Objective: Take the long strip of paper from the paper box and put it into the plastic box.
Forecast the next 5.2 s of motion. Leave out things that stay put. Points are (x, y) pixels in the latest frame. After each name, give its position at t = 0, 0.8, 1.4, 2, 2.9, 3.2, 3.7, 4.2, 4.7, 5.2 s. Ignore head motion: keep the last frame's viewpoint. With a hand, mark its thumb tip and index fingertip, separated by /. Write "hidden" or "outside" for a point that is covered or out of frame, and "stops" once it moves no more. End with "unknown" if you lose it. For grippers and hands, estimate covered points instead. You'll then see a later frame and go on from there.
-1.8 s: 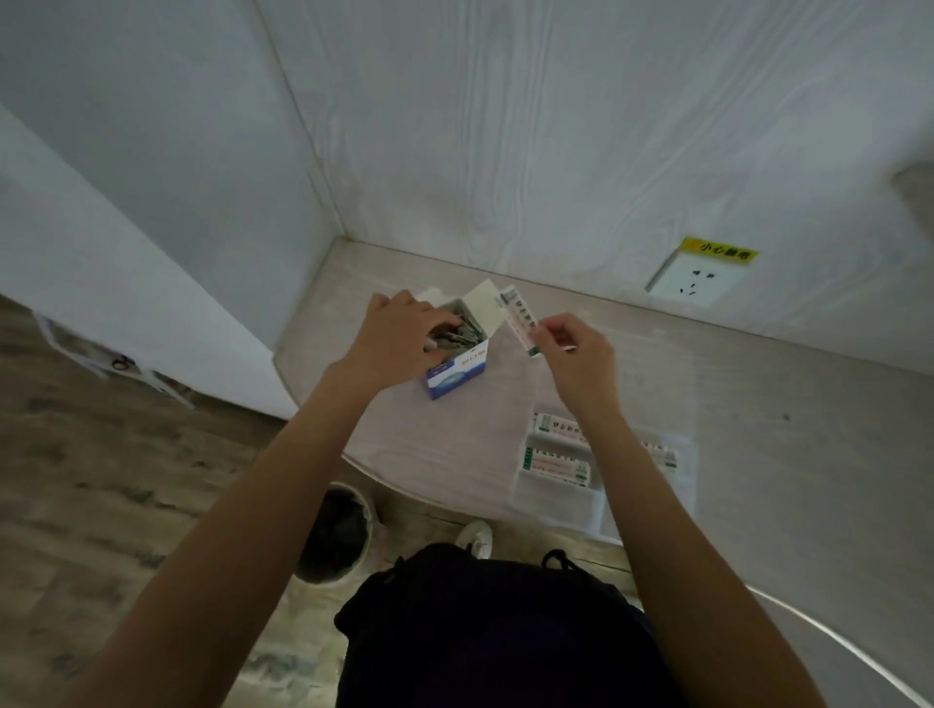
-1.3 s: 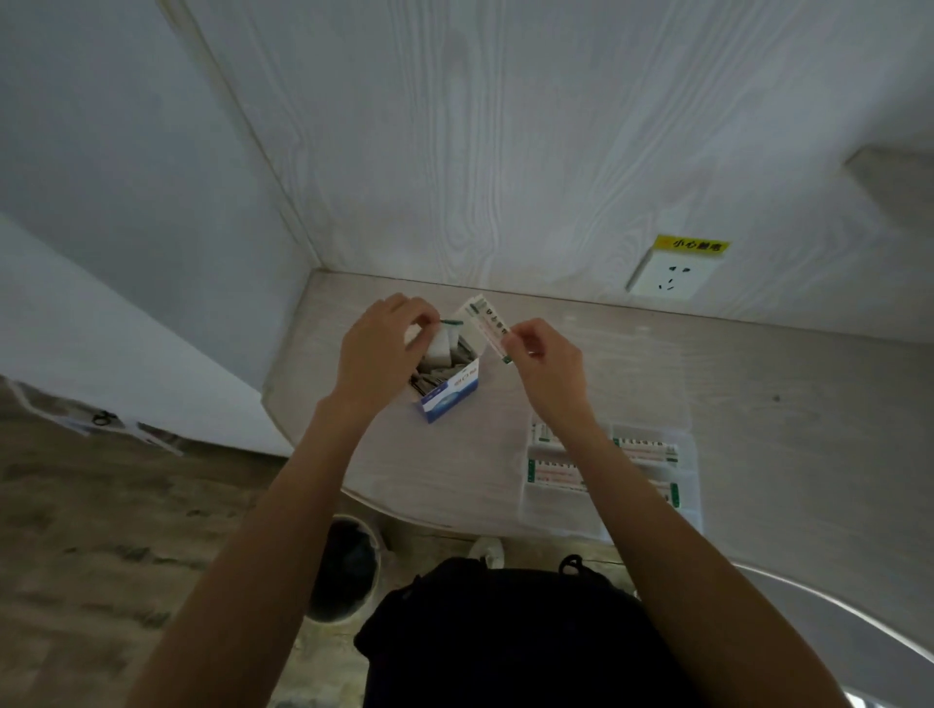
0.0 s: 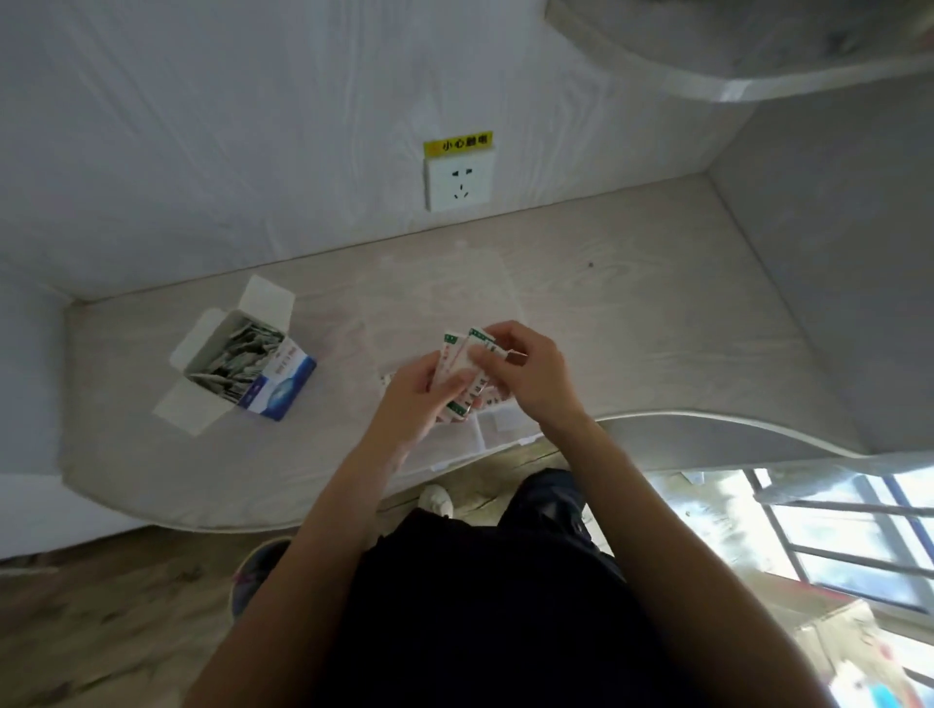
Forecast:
green-tipped paper strip: (479, 359) (513, 356) (491, 361) (491, 361) (491, 361) hidden hidden hidden hidden hidden
small bunch of paper strips: (454, 365) (403, 369) (403, 376) (429, 385) (432, 408) (441, 410) (441, 412) (440, 411) (423, 418) (423, 418)
few green-tipped paper strips: hidden hidden hidden hidden (499, 332) (500, 338) (486, 359) (476, 366) (466, 369) (466, 369)
left hand: (471, 370)/(477, 361) (408, 368)/(413, 362) (409, 374)/(415, 373) (436, 385)/(438, 374) (433, 395)/(433, 386) (439, 399)/(438, 388) (435, 404)/(423, 393) (437, 413)/(420, 401) (291, 356)/(278, 333) (280, 385)/(211, 355)
right hand: (472, 350)/(477, 341) (535, 345)/(535, 346) (510, 370)/(520, 371) (463, 369)/(467, 354) (522, 332)/(528, 328) (512, 338)/(502, 325) (489, 341)/(484, 333) (481, 346)/(472, 343) (415, 298)/(404, 286) (241, 342)/(241, 332)

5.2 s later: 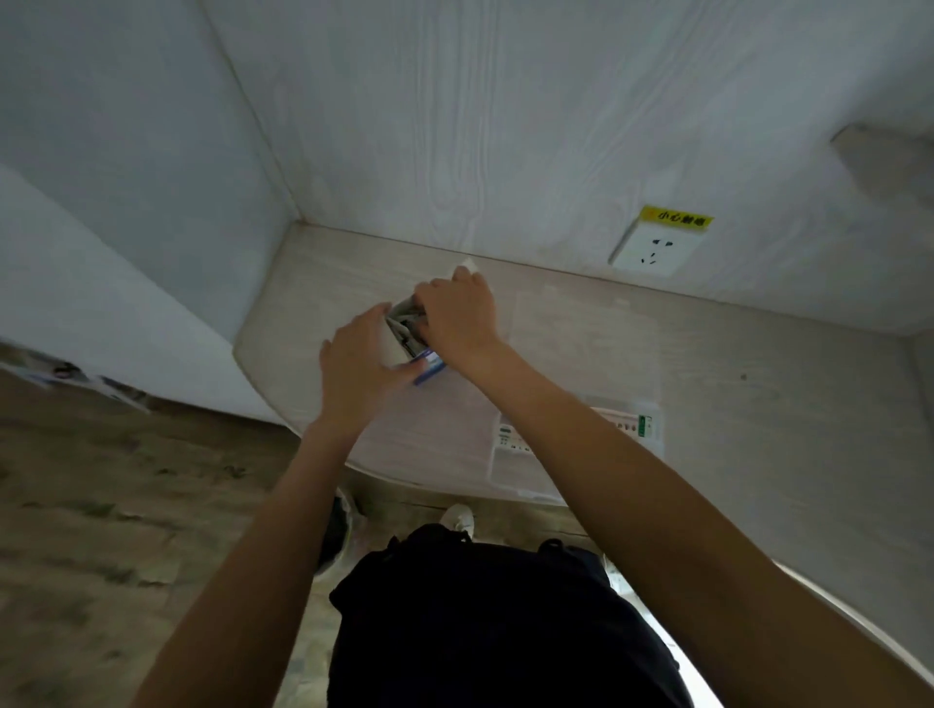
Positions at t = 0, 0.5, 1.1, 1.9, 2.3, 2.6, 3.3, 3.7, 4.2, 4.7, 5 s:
blue and white paper box: (413, 339) (432, 343) (459, 342) (470, 331) stops
thick bunch of paper strips: hidden hidden (466, 304) (467, 295) (474, 282) (471, 251) (457, 237) (516, 288) (547, 385) (553, 404) (559, 419)
left hand: (429, 354)/(387, 304) (445, 356)/(409, 306) (453, 355)/(417, 301) (491, 328)/(466, 268) (487, 300)/(472, 278) (488, 263)/(480, 251) (476, 232)/(482, 237) (536, 302)/(539, 300) (563, 397)/(560, 387) (567, 414)/(564, 401) (574, 425)/(578, 422)
right hand: (419, 305)/(419, 297) (434, 314)/(419, 314) (497, 282)/(483, 269) (490, 278)/(480, 268) (488, 253)/(490, 238) (496, 228)/(488, 227) (495, 289)/(493, 286) (561, 372)/(557, 370) (619, 449)/(611, 452) (623, 418)/(617, 398) (587, 409)/(589, 392)

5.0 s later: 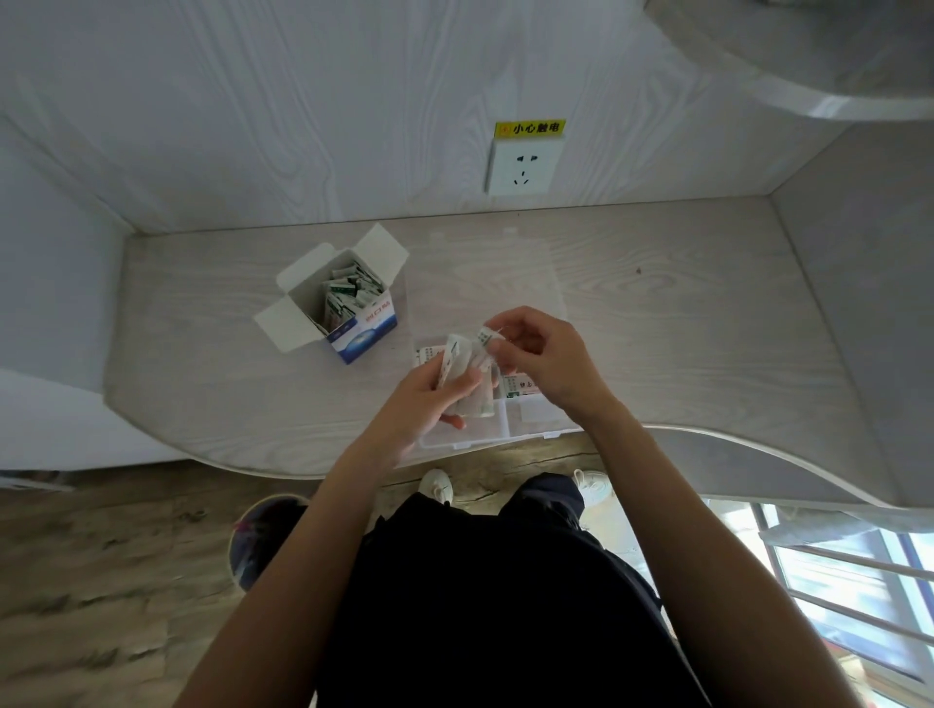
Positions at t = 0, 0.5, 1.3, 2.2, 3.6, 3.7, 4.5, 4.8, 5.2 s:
thick bunch of paper strips: (467, 365) (453, 354) (420, 342) (414, 348) (453, 357) (459, 359) (449, 359) (419, 359) (365, 378)
left hand: (481, 367)/(487, 362) (469, 353)/(471, 342) (439, 351)/(432, 332) (431, 356)/(425, 337) (477, 371)/(458, 332) (479, 371)/(462, 329) (443, 352)/(445, 338) (426, 359)/(418, 341) (374, 372)/(368, 359)
right hand: (490, 346)/(488, 330) (491, 346)/(493, 338) (560, 328)/(560, 317) (533, 332)/(544, 339) (461, 348)/(463, 334) (463, 352)/(465, 333) (463, 350)/(470, 328) (443, 360)/(444, 337) (477, 339)/(472, 353)

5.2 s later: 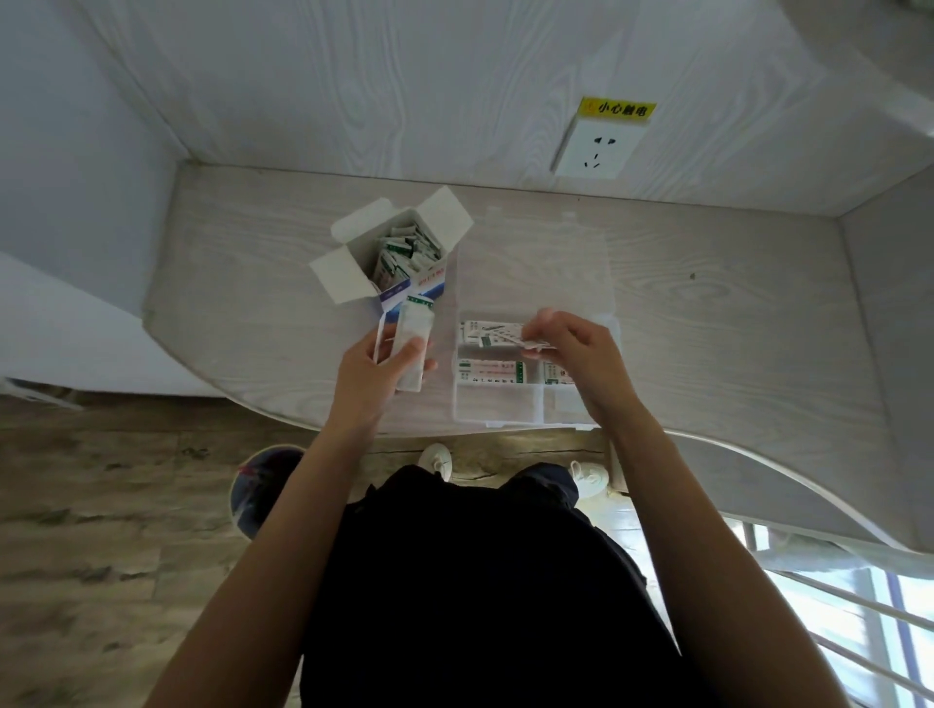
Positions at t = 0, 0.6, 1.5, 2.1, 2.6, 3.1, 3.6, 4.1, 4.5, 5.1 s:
thick bunch of paper strips: (412, 342) (406, 356) (417, 354) (425, 359) (430, 362) (444, 363) (458, 367) (468, 366) (477, 367) (485, 356)
left hand: (422, 338)/(416, 323) (416, 352)/(412, 343) (427, 350)/(425, 343) (434, 358)/(434, 349) (441, 358)/(437, 347) (439, 353)/(443, 345) (465, 357)/(457, 349) (470, 354)/(458, 346) (469, 348)/(467, 347) (476, 346)/(483, 352)
right hand: (532, 319)/(524, 333) (507, 352)/(510, 327) (483, 362)/(468, 341) (494, 356)/(494, 351) (520, 356)/(510, 350) (540, 370)/(538, 369) (486, 357)/(496, 345) (486, 361)/(494, 338) (493, 357)/(496, 343) (506, 348)/(509, 347)

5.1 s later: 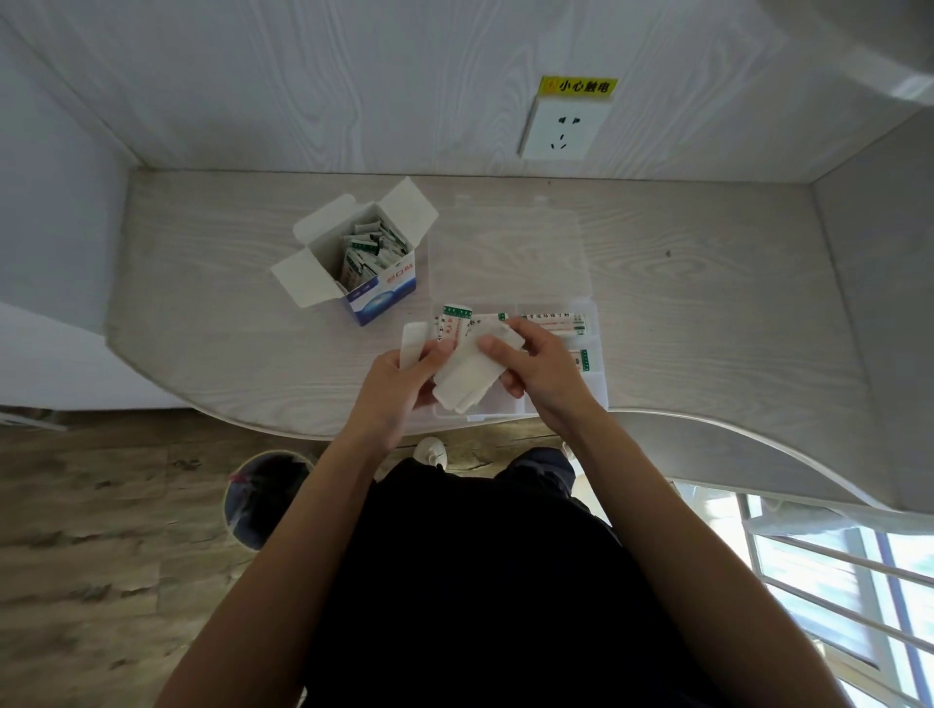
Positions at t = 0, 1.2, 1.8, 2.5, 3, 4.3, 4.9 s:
thick bunch of paper strips: (460, 350) (414, 383) (410, 393) (446, 378) (477, 395) (475, 399) (472, 401)
left hand: (450, 342)/(457, 347) (414, 378)/(421, 378) (409, 395)/(422, 395) (438, 384)/(446, 381) (460, 394)/(455, 381) (468, 395)/(447, 376) (460, 384)/(444, 375)
right hand: (480, 341)/(484, 340) (496, 379)/(498, 338) (487, 382)/(471, 370) (482, 369)/(479, 355) (494, 373)/(491, 373) (511, 383)/(500, 372) (511, 367)/(500, 360)

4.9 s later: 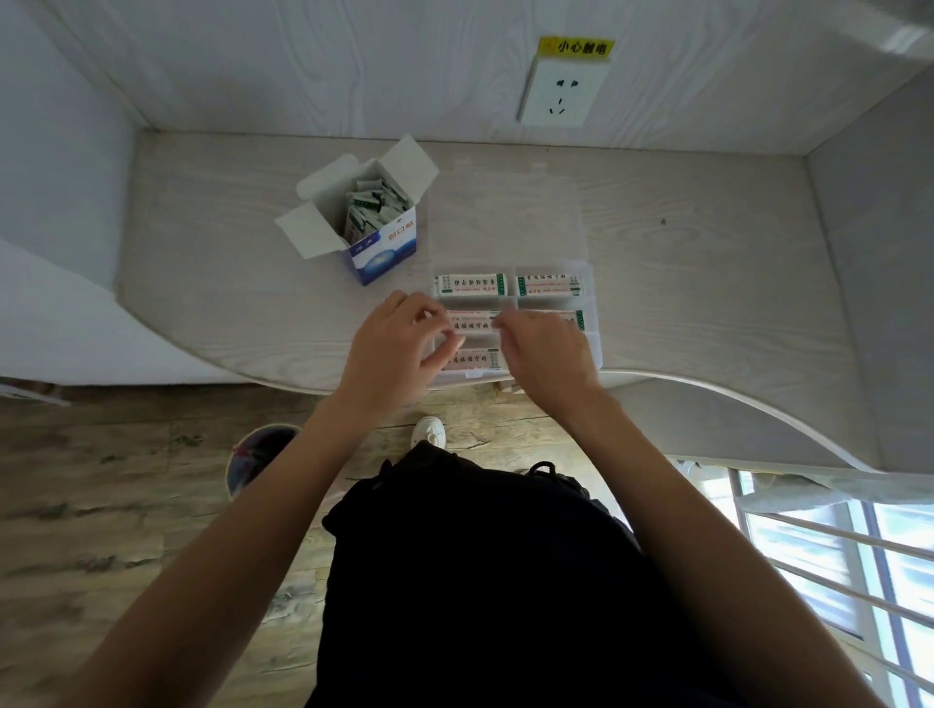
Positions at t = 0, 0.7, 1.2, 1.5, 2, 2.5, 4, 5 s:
blue and white paper box: (371, 220) (356, 230) (363, 237) (368, 236) (368, 230) (378, 223) stops
fanned bunch of paper strips: hidden hidden (343, 209) (348, 206) (355, 199) (365, 150) (490, 295) (507, 308)
left hand: (458, 335)/(443, 329) (367, 252)/(317, 203) (364, 252)/(315, 192) (366, 251)/(317, 188) (366, 248)/(315, 188) (368, 249)/(315, 182) (484, 300)/(492, 297) (507, 307)/(501, 299)
right hand: (508, 320)/(497, 316) (363, 202)/(364, 194) (345, 186)/(359, 191) (349, 167)/(358, 177) (373, 183)/(346, 175) (389, 129)/(389, 132) (568, 296)/(564, 274) (510, 308)/(522, 284)

